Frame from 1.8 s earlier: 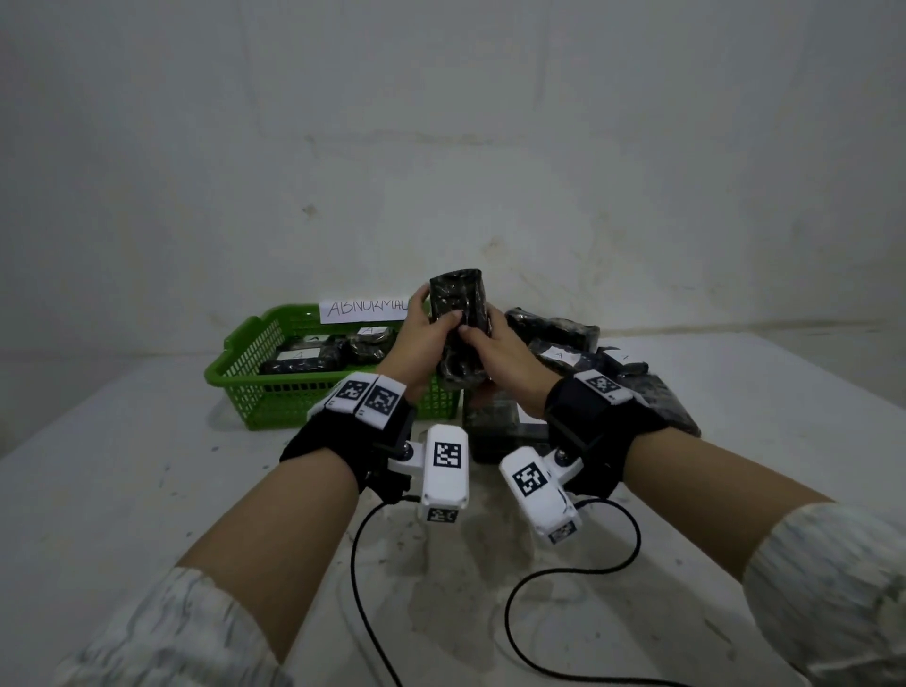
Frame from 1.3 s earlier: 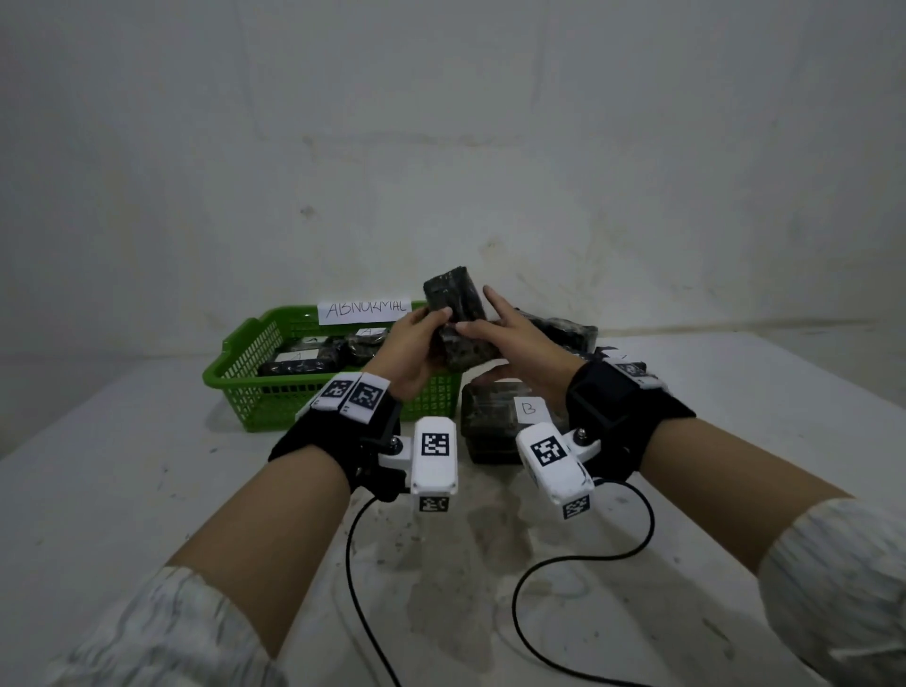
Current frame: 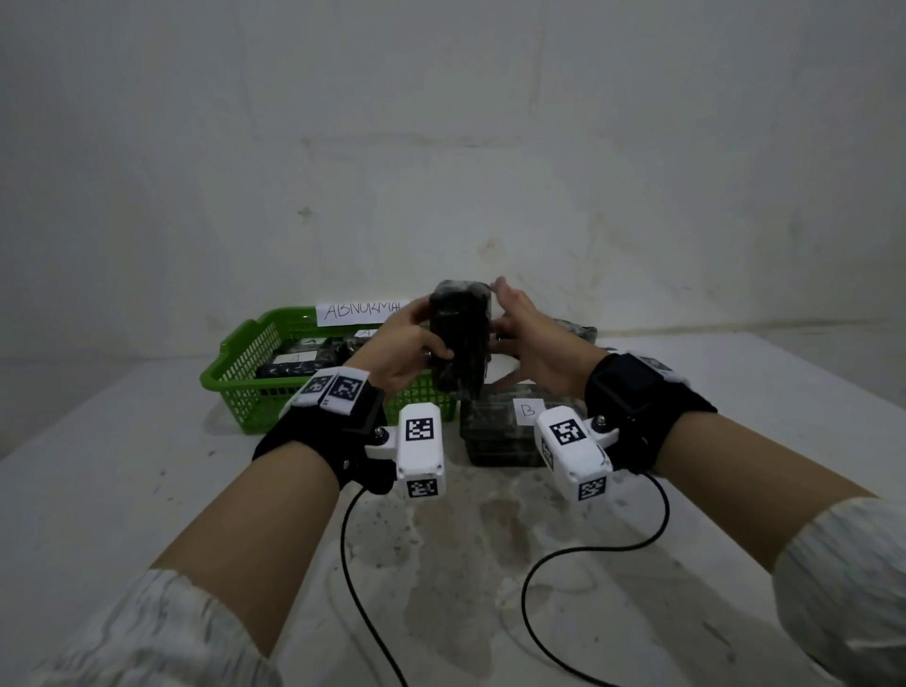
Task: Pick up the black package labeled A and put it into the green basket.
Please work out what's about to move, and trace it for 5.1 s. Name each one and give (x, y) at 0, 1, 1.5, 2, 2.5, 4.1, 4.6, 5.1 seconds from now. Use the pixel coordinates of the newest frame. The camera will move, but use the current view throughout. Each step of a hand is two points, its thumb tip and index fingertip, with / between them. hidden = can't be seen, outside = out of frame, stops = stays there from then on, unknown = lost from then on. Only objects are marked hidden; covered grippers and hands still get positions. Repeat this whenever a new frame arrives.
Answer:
black wrapped package labeled A: (460, 336) (456, 329) (448, 318) (453, 306) (441, 322) (365, 356) stops
left hand: (444, 357)/(457, 301) (444, 364)/(456, 305) (442, 353)/(444, 287) (442, 316)/(450, 311) (416, 309)/(413, 313) unknown
right hand: (495, 282)/(475, 297) (472, 316)/(442, 310) (457, 312)/(449, 298) (486, 333)/(480, 287) (482, 327)/(471, 293) unknown

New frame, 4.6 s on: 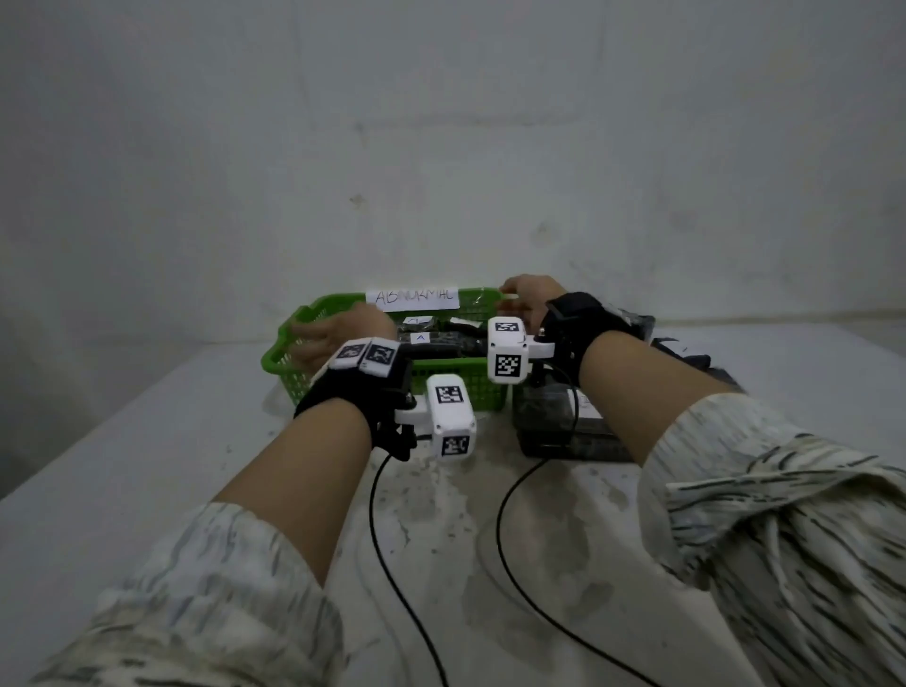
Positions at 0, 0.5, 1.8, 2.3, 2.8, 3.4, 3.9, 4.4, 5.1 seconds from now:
black wrapped package labeled A: (608, 352) (604, 350) (539, 304) (511, 319) (512, 321) (504, 322) (498, 340) (512, 354) (504, 344)
left hand: (351, 311)/(305, 329) (554, 331)/(520, 346) (530, 268)/(524, 270) (507, 292)/(508, 289) (508, 321)/(509, 293) (497, 336)/(477, 299) (496, 301)/(505, 305) (509, 322)/(507, 302) (496, 342)/(494, 303)
right hand: (504, 290)/(495, 292) (611, 339)/(607, 323) (543, 298)/(535, 299) (512, 298)/(507, 301) (513, 325)/(507, 303) (495, 350)/(506, 297) (517, 327)/(516, 314) (514, 314)/(510, 314) (503, 344)/(497, 317)

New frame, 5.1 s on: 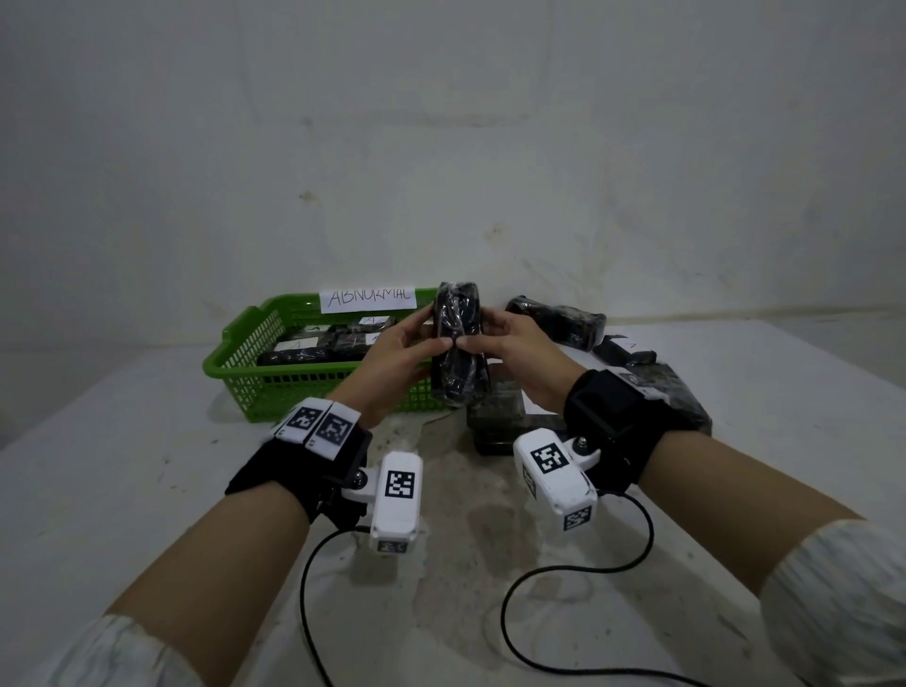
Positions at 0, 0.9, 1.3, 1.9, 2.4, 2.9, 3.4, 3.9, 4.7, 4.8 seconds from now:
black wrapped package labeled A: (459, 343) (447, 349) (471, 363) (457, 345) (457, 342) (450, 347) (462, 362) (468, 359) (443, 341) (442, 340)
left hand: (450, 341)/(448, 303) (431, 316)/(433, 313) (459, 333)/(440, 330) (447, 320)/(431, 316) (449, 334)/(431, 314) (437, 305)/(429, 302) (456, 315)/(453, 302) (464, 332)/(453, 309) (439, 333)/(418, 301) (437, 331)/(422, 304)
right hand: (456, 343)/(451, 317) (459, 315)/(461, 328) (469, 302)/(480, 327) (458, 335)/(448, 328) (452, 356)/(447, 316) (473, 331)/(475, 320) (458, 325)/(475, 318) (460, 340)/(475, 321) (447, 377)/(454, 306) (444, 367)/(450, 308)

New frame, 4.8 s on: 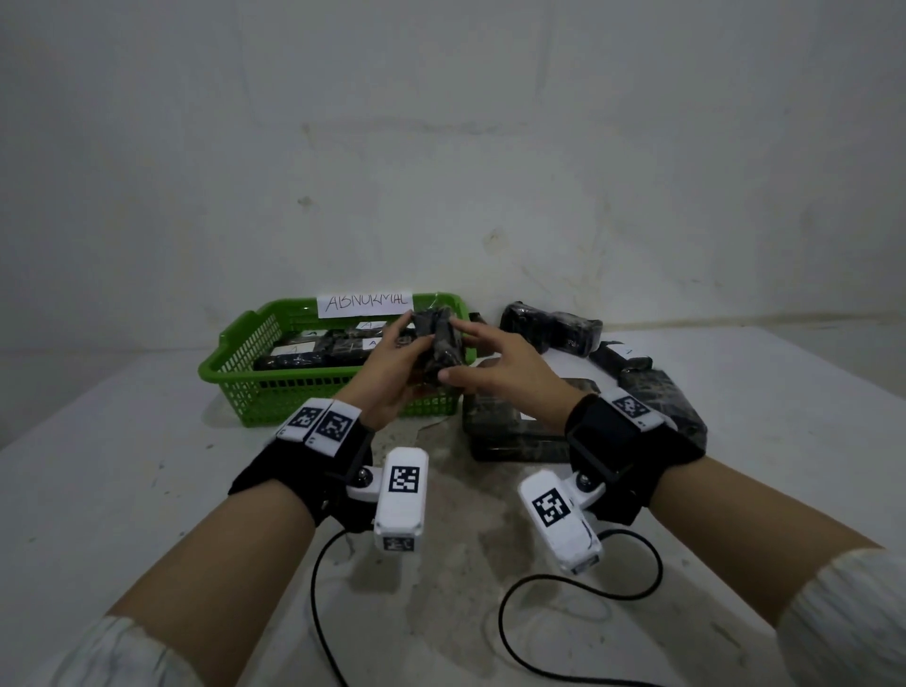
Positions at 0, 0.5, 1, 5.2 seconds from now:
black wrapped package labeled A: (437, 346) (427, 344) (457, 353) hidden
small black package labeled A: (620, 360) (620, 360) (620, 360) (574, 359)
left hand: (433, 336)/(418, 309) (433, 356)/(428, 309) (449, 386)/(467, 323) (515, 348)/(457, 318)
right hand: (439, 372)/(446, 313) (448, 385)/(454, 308) (461, 313)/(459, 333) (565, 364)/(583, 341)

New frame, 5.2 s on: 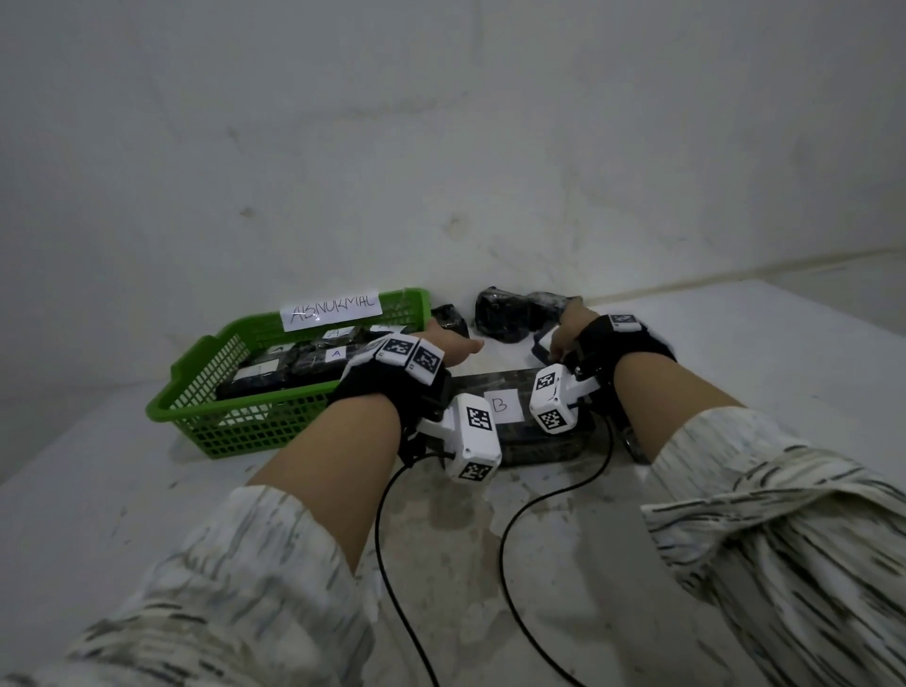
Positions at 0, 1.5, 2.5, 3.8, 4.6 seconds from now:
small black package labeled A: (552, 344) (405, 362) (413, 336) (402, 350) (403, 358)
left hand: (481, 343)/(419, 317) (393, 338)/(403, 323) (395, 344)/(384, 323) (392, 342)/(390, 331) (379, 335)/(400, 336)
right hand: (540, 351)/(560, 323) (406, 340)/(394, 339) (429, 323)/(409, 306) (397, 372)/(390, 343) (407, 343)/(422, 325)

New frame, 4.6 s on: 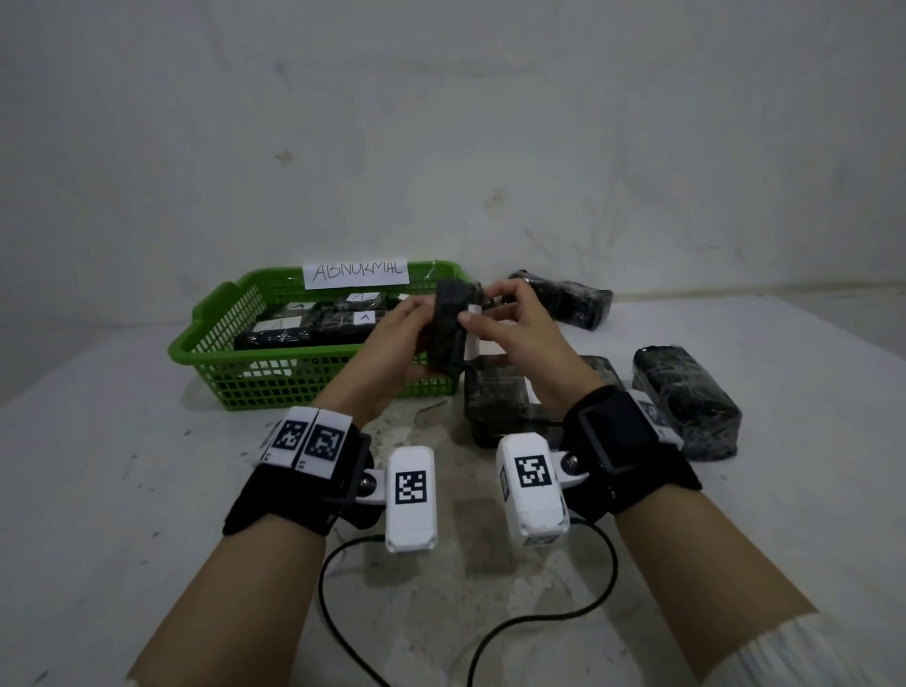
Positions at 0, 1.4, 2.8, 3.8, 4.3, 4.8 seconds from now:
small black package labeled A: (456, 326) (473, 314) (463, 327) (451, 327) (461, 327) (439, 305)
left hand: (435, 300)/(453, 304) (457, 335)/(457, 284) (453, 331)/(463, 288) (446, 352)/(454, 307) (460, 357)/(462, 306) (432, 291)/(422, 267)
right hand: (463, 311)/(478, 294) (459, 315)/(467, 283) (469, 305)/(467, 283) (454, 315)/(439, 287) (460, 318)/(445, 288) (443, 314)/(447, 275)

